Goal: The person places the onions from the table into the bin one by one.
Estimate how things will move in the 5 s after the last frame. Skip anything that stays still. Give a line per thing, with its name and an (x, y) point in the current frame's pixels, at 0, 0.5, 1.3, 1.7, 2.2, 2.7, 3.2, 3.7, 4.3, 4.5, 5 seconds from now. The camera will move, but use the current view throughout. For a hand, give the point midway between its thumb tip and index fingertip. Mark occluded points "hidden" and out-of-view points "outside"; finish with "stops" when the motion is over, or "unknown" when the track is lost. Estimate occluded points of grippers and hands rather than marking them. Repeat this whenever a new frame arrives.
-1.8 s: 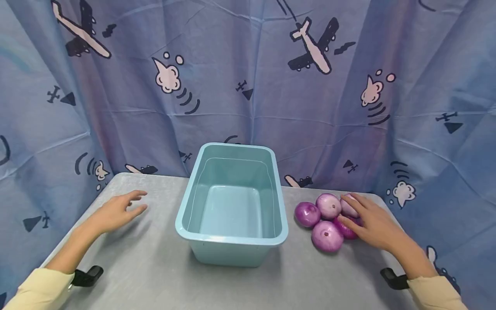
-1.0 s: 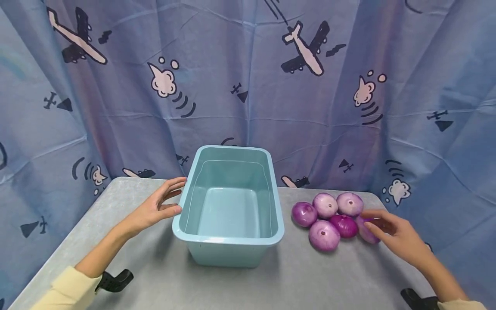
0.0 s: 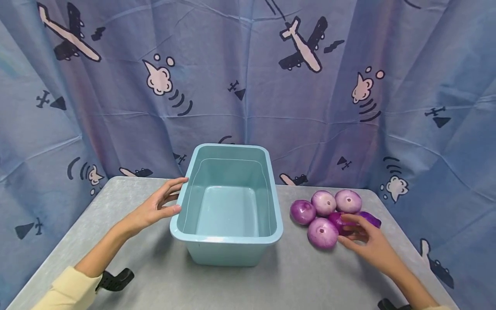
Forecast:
purple onion with pale base: (322, 233) (322, 233) (322, 232) (320, 232) (321, 232) (326, 224) (324, 207) (311, 195) (293, 186) (283, 186) (226, 227)
right hand: (346, 226) (339, 228) (330, 228) (327, 230) (327, 230) (333, 222) (332, 206) (320, 195) (303, 185) (294, 184) (282, 185)

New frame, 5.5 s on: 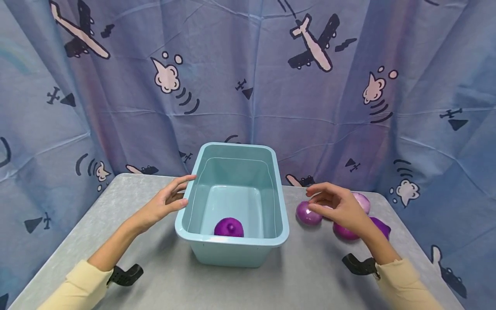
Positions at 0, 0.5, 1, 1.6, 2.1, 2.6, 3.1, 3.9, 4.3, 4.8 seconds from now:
violet and white onion: (381, 228) (381, 228) (381, 228) (381, 228) (381, 228) (377, 229) (382, 225) (359, 207) (336, 199) (314, 187)
right hand: (317, 200) (338, 206) (371, 211) (390, 221) (387, 223) (382, 226) (391, 223) (369, 205) (346, 197) (324, 186)

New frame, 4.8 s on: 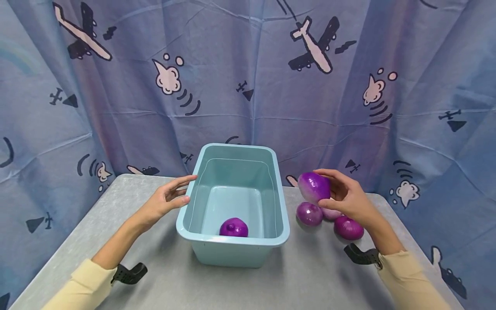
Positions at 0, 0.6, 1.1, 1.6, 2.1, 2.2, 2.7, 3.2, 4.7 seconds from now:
violet and white onion: (314, 187) (291, 176) (270, 185) (248, 228) stops
right hand: (324, 187) (300, 176) (285, 179) (305, 188) (330, 202) (334, 204) (356, 212) (372, 217) (358, 224)

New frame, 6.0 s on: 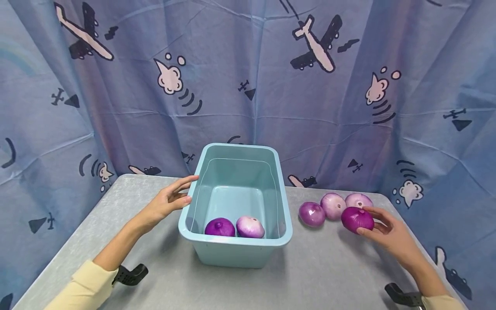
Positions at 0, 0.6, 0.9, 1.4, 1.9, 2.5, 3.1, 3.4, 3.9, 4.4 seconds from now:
dark magenta onion: (357, 220) (354, 207) (344, 200) (324, 192) (305, 182) (279, 183) (221, 234) stops
right hand: (368, 216) (364, 204) (356, 199) (337, 190) (317, 179) (295, 180) (315, 190) (329, 195) (353, 201) (375, 205)

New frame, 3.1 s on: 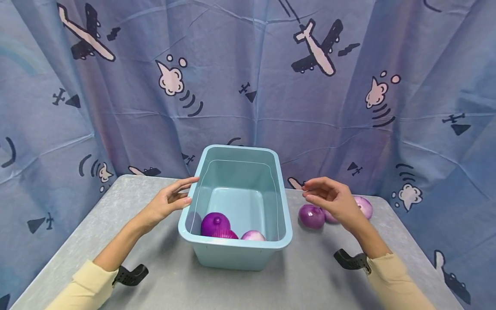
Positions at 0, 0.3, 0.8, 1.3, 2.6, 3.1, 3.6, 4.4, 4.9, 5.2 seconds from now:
pale lilac onion: (362, 208) (362, 208) (362, 208) (362, 208) (361, 210) (361, 209) (364, 210) (355, 205) (341, 200) (332, 197)
right hand: (315, 192) (329, 198) (352, 204) (374, 207) (368, 205) (366, 205) (372, 205) (365, 201) (351, 196) (342, 193)

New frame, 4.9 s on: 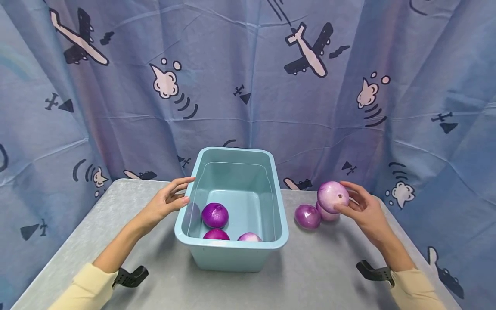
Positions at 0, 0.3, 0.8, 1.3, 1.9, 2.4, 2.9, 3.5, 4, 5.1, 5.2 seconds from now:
pale lilac onion: (333, 197) (324, 195) (307, 186) (288, 182) (242, 199) stops
right hand: (345, 194) (337, 192) (319, 183) (300, 180) (288, 183) (305, 191) (327, 198) (346, 202) (349, 202) (337, 204) (337, 204)

